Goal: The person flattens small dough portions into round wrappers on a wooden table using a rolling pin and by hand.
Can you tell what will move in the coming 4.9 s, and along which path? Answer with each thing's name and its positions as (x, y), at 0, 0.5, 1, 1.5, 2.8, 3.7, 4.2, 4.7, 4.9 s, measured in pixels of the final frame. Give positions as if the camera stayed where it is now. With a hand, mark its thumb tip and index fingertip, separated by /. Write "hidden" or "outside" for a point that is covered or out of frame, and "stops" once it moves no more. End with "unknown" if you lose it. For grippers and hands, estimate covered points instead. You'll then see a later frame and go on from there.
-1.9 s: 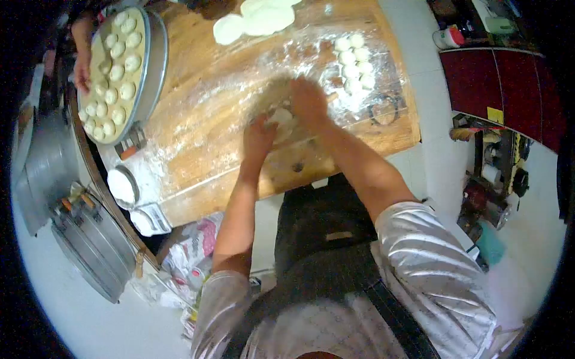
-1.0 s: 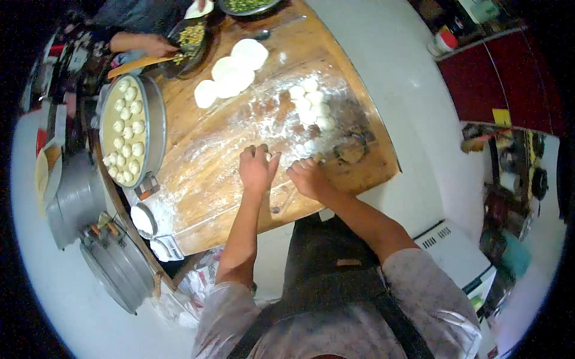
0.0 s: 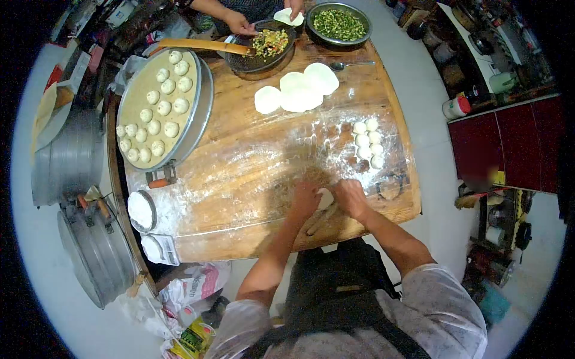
wooden rolling pin: (323, 218) (316, 182) (302, 184) (294, 183) (341, 215) (321, 179) (330, 205) (317, 182) (310, 175)
white dough piece: (324, 198) (310, 196) (300, 193) (296, 199) (245, 115) stops
white dough piece: (365, 153) (365, 153) (365, 153) (365, 153) (328, 178) (317, 187) (309, 199) stops
left hand: (319, 193)/(321, 183) (304, 198)/(304, 194) (297, 196)/(294, 189) (284, 193)/(282, 186) (339, 179)/(330, 170) (324, 192)/(319, 184) (302, 196)/(300, 191) (303, 192)/(299, 186) (306, 185)/(303, 178)
right hand: (333, 188)/(331, 182) (321, 182)/(320, 179) (310, 168)/(309, 164) (304, 170)/(301, 166) (344, 203)/(343, 199) (331, 179)/(328, 174) (334, 191)/(334, 190) (325, 179)/(325, 177) (318, 167)/(317, 165)

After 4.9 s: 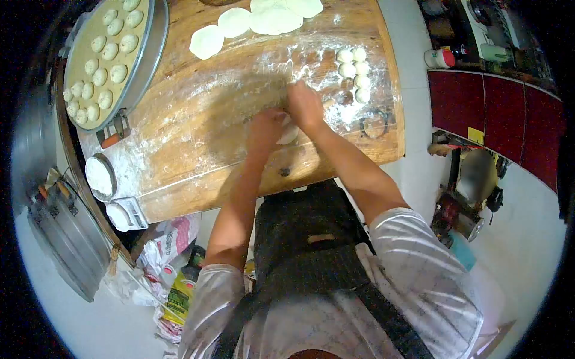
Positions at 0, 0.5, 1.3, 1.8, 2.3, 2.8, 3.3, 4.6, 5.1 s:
wooden rolling pin: (284, 107) (297, 142) (306, 154) (311, 162) (309, 151) (299, 157) (290, 112) (271, 123) hidden
white dough piece: (287, 131) (273, 129) (232, 24) stops
white dough piece: (363, 94) (363, 94) (363, 94) (293, 113) (290, 107) (296, 134) (284, 129) (257, 128) (198, 23)
left hand: (281, 118)/(276, 110) (261, 118)/(259, 114) (372, 108)/(373, 92) (307, 116)/(295, 96) (299, 103)/(294, 91) (290, 131)/(289, 123) (280, 134)/(274, 124) (249, 128)/(245, 121) (297, 75)/(294, 64)
right hand: (294, 98)/(293, 96) (304, 113)/(304, 111) (301, 135)/(302, 133) (321, 139)/(322, 137) (323, 134)/(320, 128) (318, 129)/(317, 127) (298, 109)/(297, 107) (282, 96)/(283, 96) (292, 127)/(290, 117)

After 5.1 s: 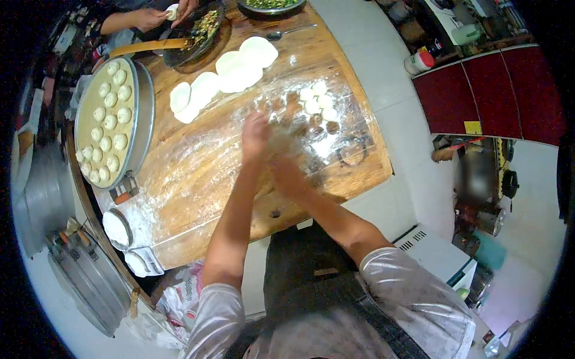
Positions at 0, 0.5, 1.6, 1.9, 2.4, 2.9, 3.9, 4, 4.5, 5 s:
wooden rolling pin: hidden hidden (274, 158) (296, 187) (267, 166) (258, 166) (274, 185) (268, 185) (278, 189) (289, 193)
white dough piece: (313, 107) (311, 107) (272, 166) (277, 178) (261, 177) (263, 176) (241, 163) (203, 136) (174, 116) (174, 116)
left hand: (265, 124)/(261, 115) (314, 113)/(311, 99) (274, 167)/(268, 162) (273, 176)/(269, 170) (258, 180)/(256, 174) (255, 168)/(253, 162) (226, 163)/(224, 157) (199, 148)/(202, 144) (306, 106)/(305, 85) (280, 145)/(266, 126)
right hand: (275, 171)/(273, 163) (287, 173)/(285, 157) (277, 148)/(274, 140) (285, 164)/(284, 157) (269, 149)/(268, 146) (260, 140)/(259, 139) (281, 166)/(278, 163) (279, 164)/(277, 159) (281, 168)/(281, 162) (295, 172)/(294, 170)

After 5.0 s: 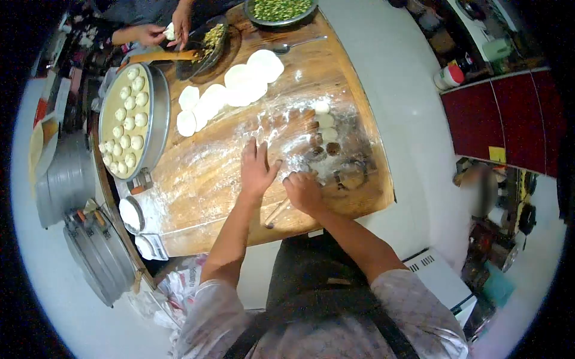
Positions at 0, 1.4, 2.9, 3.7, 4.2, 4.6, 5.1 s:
wooden rolling pin: (281, 209) (282, 196) (271, 203) (274, 212) (278, 214) (276, 212) (273, 178)
white dough piece: hidden (278, 183) (255, 190) (217, 113) stops
white dough piece: (330, 135) (330, 135) (330, 135) (337, 152) (292, 159) (257, 166) (270, 183)
left hand: (277, 162)/(265, 143) (264, 188)/(264, 185) (241, 184)/(240, 182) (350, 164)/(348, 154) (263, 166)/(251, 150) (254, 151)/(244, 139) (269, 181)/(267, 174)
right hand: (289, 189)/(288, 187) (282, 176)/(282, 171) (273, 176)/(269, 167) (281, 198)/(284, 197) (283, 197)/(284, 193) (283, 195)/(282, 187) (282, 173)/(282, 170)

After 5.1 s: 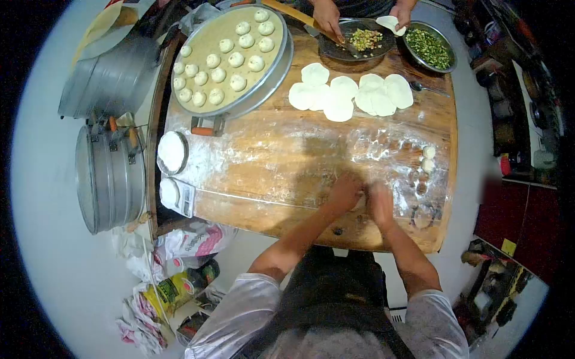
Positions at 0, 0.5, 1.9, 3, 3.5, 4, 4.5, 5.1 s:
wooden rolling pin: (361, 190) (355, 209) (333, 188) (353, 221) (369, 220) (387, 174) (376, 191) (361, 211)
white dough piece: (357, 193) (343, 199) (321, 190) (336, 107) stops
white dough piece: (428, 165) (428, 165) (428, 165) (425, 164) hidden hidden hidden (348, 197)
left hand: (357, 191)/(358, 184) (340, 194)/(340, 190) (315, 186)/(314, 179) (426, 173)/(430, 167) (395, 178)/(395, 153) (375, 195)/(378, 186) (362, 194)/(361, 188) (346, 185)/(346, 178)
right hand: (372, 189)/(373, 187) (366, 200)/(365, 195) (349, 170)/(349, 167) (360, 211)/(361, 206) (379, 212)/(380, 208) (382, 184)/(383, 180) (374, 174)/(377, 169) (370, 205)/(370, 200)

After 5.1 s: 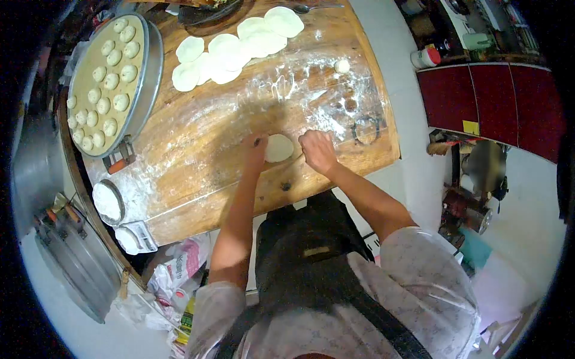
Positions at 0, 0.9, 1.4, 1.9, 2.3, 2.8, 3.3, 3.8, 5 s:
wooden rolling pin: (297, 156) (286, 152) (282, 161) (287, 163) (303, 165) (303, 164) (303, 158) (285, 137) (278, 161)
white dough piece: (279, 148) (262, 153) (219, 80) (224, 66) stops
white dough piece: (342, 66) (342, 66) (342, 66) (342, 66) (303, 46) (291, 125) (284, 142) (278, 156) (258, 159)
left hand: (270, 138)/(267, 131) (249, 156)/(247, 150) (210, 88)/(210, 84) (346, 76)/(341, 60) (310, 51)/(304, 41) (303, 124)/(291, 104) (294, 136)/(288, 124) (275, 153)/(272, 148) (247, 150)/(246, 144)
right hand: (304, 145)/(301, 141) (290, 132)/(289, 129) (295, 138)/(295, 126) (293, 147)/(289, 137) (305, 147)/(306, 146) (307, 147)/(306, 146) (308, 144)/(310, 139) (295, 130)/(293, 127) (286, 144)/(284, 141)

